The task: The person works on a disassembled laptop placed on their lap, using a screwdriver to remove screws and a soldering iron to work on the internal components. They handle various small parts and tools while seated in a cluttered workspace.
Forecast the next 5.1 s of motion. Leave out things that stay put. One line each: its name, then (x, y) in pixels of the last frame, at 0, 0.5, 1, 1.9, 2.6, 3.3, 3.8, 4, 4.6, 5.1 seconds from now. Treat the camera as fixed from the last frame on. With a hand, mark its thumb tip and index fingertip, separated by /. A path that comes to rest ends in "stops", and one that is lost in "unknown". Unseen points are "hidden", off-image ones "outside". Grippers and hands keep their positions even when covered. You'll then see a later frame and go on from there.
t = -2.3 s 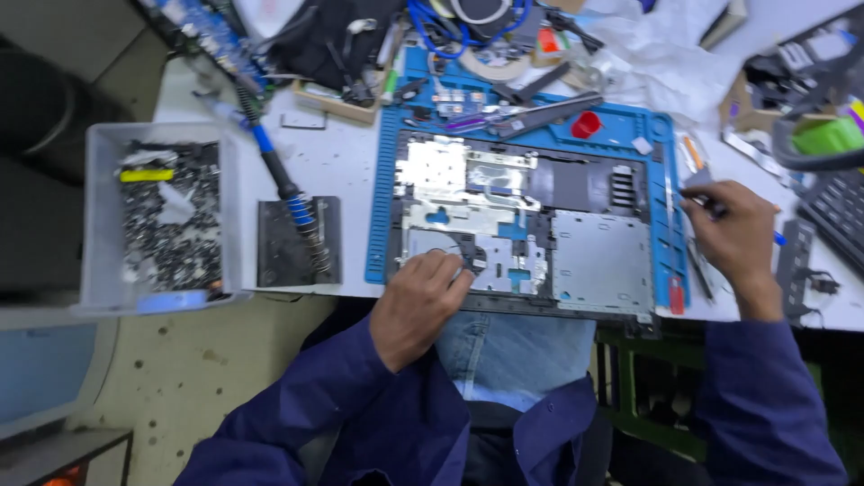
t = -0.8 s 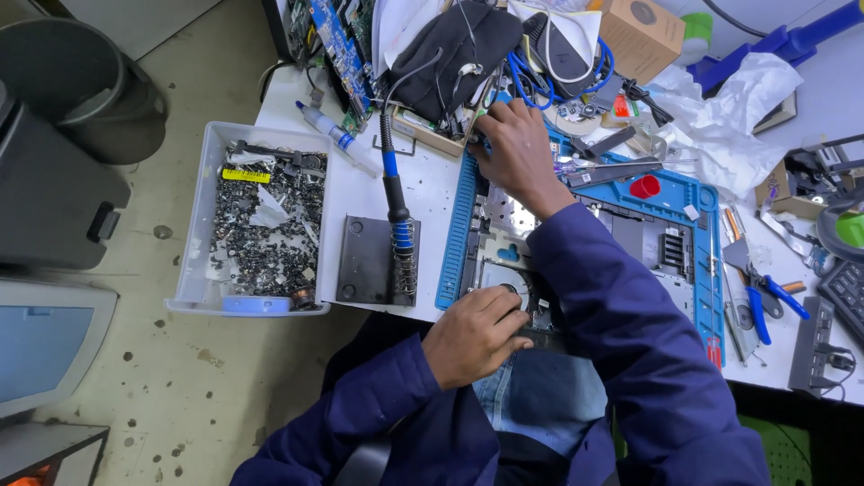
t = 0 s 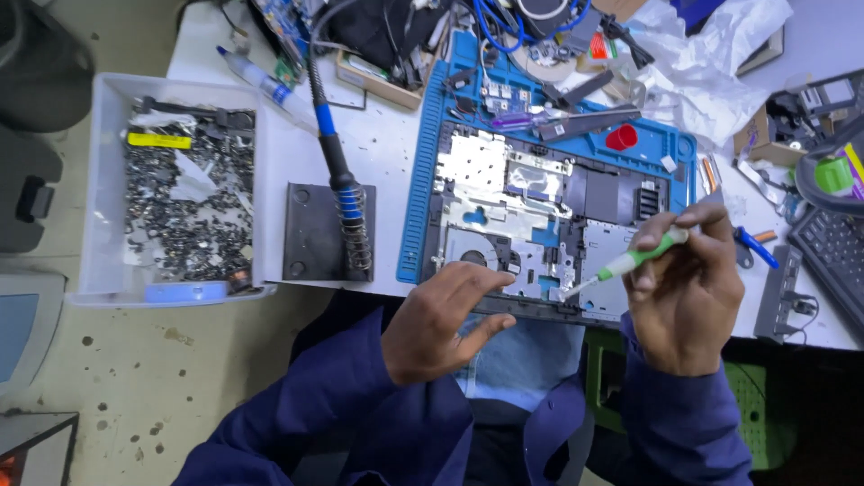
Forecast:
small green and white screwdriver: (629, 261) (615, 293) (620, 299) (531, 286) (540, 289) (512, 293) (517, 294) (528, 301) (512, 303) (608, 318)
left hand: (513, 322)/(513, 283) (557, 345)/(555, 337) (524, 316)/(520, 314) (498, 330)/(507, 277) (481, 293)/(508, 277) (484, 290)/(504, 266) (480, 285)/(507, 264) (490, 293)/(504, 276) (492, 293)/(505, 278) (475, 308)/(518, 289)
right hand: (685, 227)/(684, 231) (659, 262)/(654, 264) (641, 313)/(659, 298) (544, 298)/(566, 286) (540, 285)/(578, 287) (515, 303)/(568, 328) (535, 308)/(535, 293) (533, 314)/(583, 332) (562, 305)/(536, 309) (613, 338)/(611, 312)

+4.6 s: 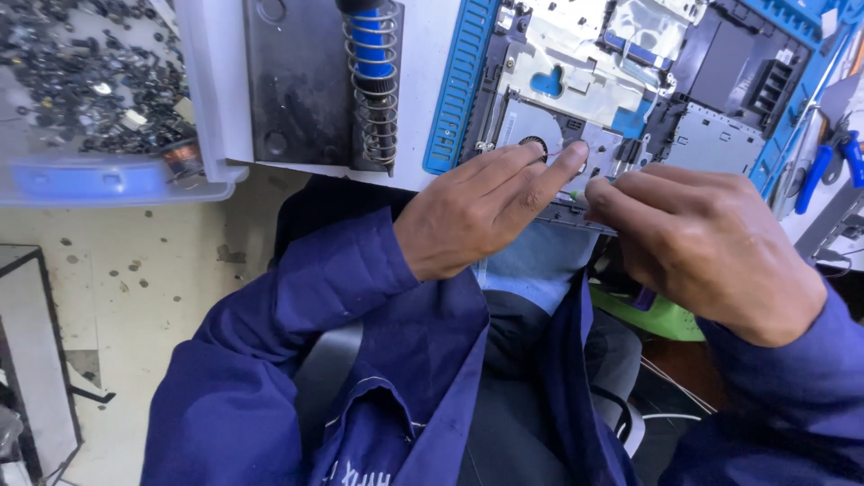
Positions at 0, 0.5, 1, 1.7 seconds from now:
small green and white screwdriver: (585, 197) (700, 228) (785, 195) outside
left hand: (541, 174)/(578, 157) (512, 191)/(597, 177) (497, 203)/(591, 178) (501, 205)/(587, 181)
right hand: (639, 205)/(602, 205) (698, 257)/(713, 226) (818, 215)/(844, 164) outside

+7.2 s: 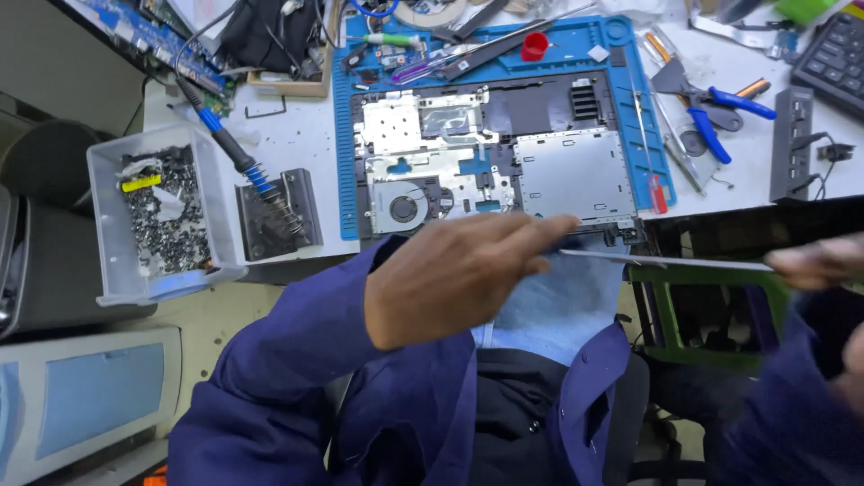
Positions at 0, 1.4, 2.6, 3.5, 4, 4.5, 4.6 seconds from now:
long screwdriver with clear red handle: (736, 265) (510, 180) (460, 225) (472, 226) (481, 233) (591, 209) (591, 205)
left hand: (545, 269)/(575, 217) (459, 241)/(467, 234) (448, 235)/(463, 232) (473, 243)/(467, 233) (482, 257)/(467, 232) (463, 274)/(457, 253) (465, 268)/(459, 261)
right hand: (773, 291)/(719, 256) (469, 173)/(494, 132) (475, 210)/(428, 197) (464, 233)/(463, 202) (469, 241)/(470, 231) (545, 202)/(553, 204) (552, 200)/(558, 201)

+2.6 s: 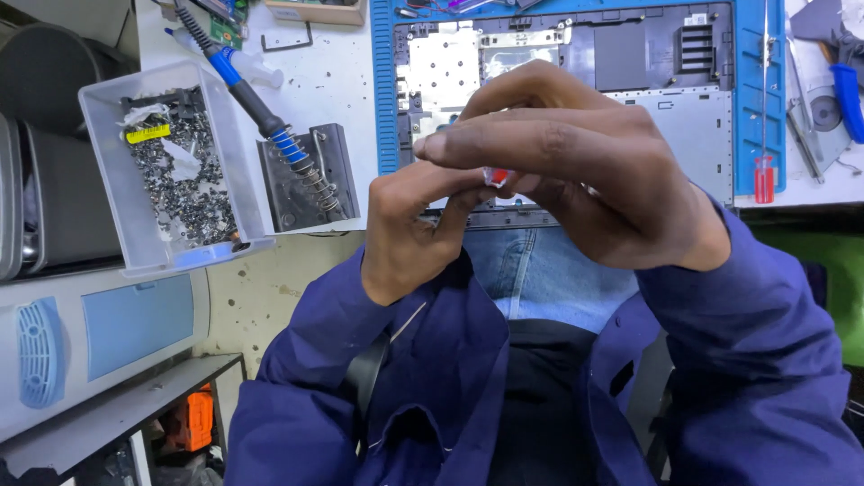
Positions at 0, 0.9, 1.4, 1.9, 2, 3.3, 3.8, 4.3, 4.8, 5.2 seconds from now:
long screwdriver with clear red handle: (497, 178) (510, 179) (520, 188) (663, 160) (665, 156) outside outside hidden hidden hidden
thin red-handled screwdriver with screws stuck to its shaft: (765, 97) (765, 97) (765, 97) (765, 97) (765, 97) (765, 97) (765, 97) (765, 97) (765, 97) outside
left hand: (476, 185)/(495, 183) (506, 198)/(500, 185) (517, 217)/(501, 184) (486, 227)/(481, 202) (490, 220)/(484, 212) unknown
right hand: (526, 167)/(462, 146) (502, 191)/(506, 151) (505, 199)/(507, 186) (614, 153)/(623, 156) (623, 150)/(630, 151) outside outside outside (749, 144)/(758, 142) (750, 150)/(754, 142)

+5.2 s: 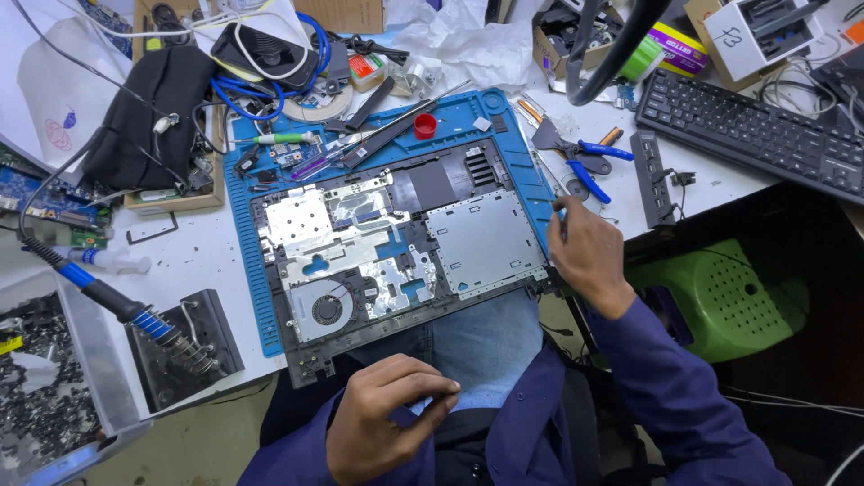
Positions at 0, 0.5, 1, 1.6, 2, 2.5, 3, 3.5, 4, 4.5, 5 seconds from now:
thin red-handled screwdriver with screws stuck to its shaft: (544, 173) (472, 347) (463, 348) (459, 348) (457, 351) (454, 358) (455, 358) (461, 369) stops
left hand: (457, 397)/(456, 390) (437, 368)/(437, 357) (440, 373)/(438, 361) (420, 359)/(420, 351) (422, 366)/(421, 364) (422, 360)/(424, 362) (425, 361)/(421, 352) (417, 362)/(424, 365) (424, 367)/(427, 362) stops
right hand: (554, 217)/(555, 211) (520, 366)/(512, 358) (513, 367)/(505, 359) (515, 365)/(508, 354) (513, 366)/(507, 357) (511, 372)/(505, 361) (509, 373)/(502, 363) (515, 383)/(506, 373) stops

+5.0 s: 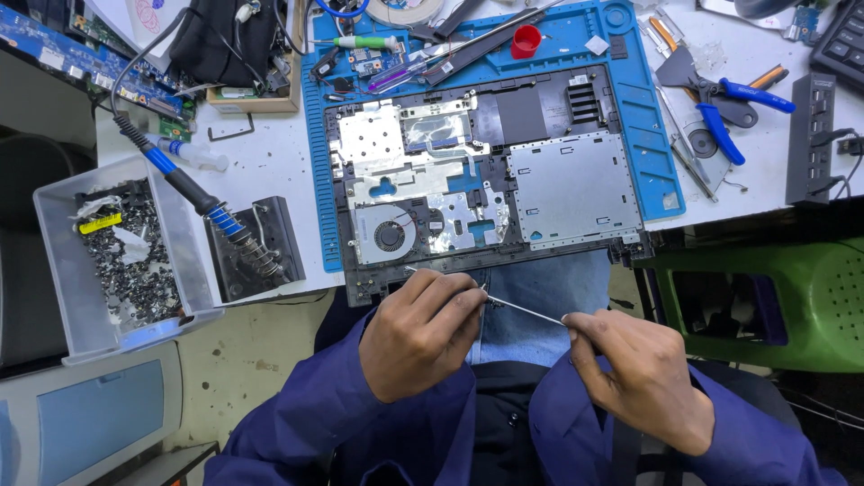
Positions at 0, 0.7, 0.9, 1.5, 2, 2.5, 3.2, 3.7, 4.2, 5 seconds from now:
thin red-handled screwdriver with screws stuck to its shaft: (513, 306) (513, 305) (519, 306) (515, 307) (511, 299) (682, 163) (665, 132) (673, 112) (576, 219) (499, 292)
left hand: (480, 302)/(481, 292) (484, 303)/(482, 293) (485, 304)/(486, 291) (489, 308)/(497, 290) (488, 317)/(490, 284) (493, 347)/(505, 313) (492, 348)/(501, 317) (489, 346)/(499, 315) (467, 305)/(441, 225) (439, 312)/(446, 299)
right hand: (571, 331)/(567, 320) (570, 332)/(565, 319) (573, 333)/(569, 319) (577, 336)/(566, 322) (583, 335)/(557, 304) (703, 204)/(706, 169) (683, 165)/(679, 130) (689, 170)/(686, 124) (630, 286)/(619, 254) (570, 331)/(536, 302)

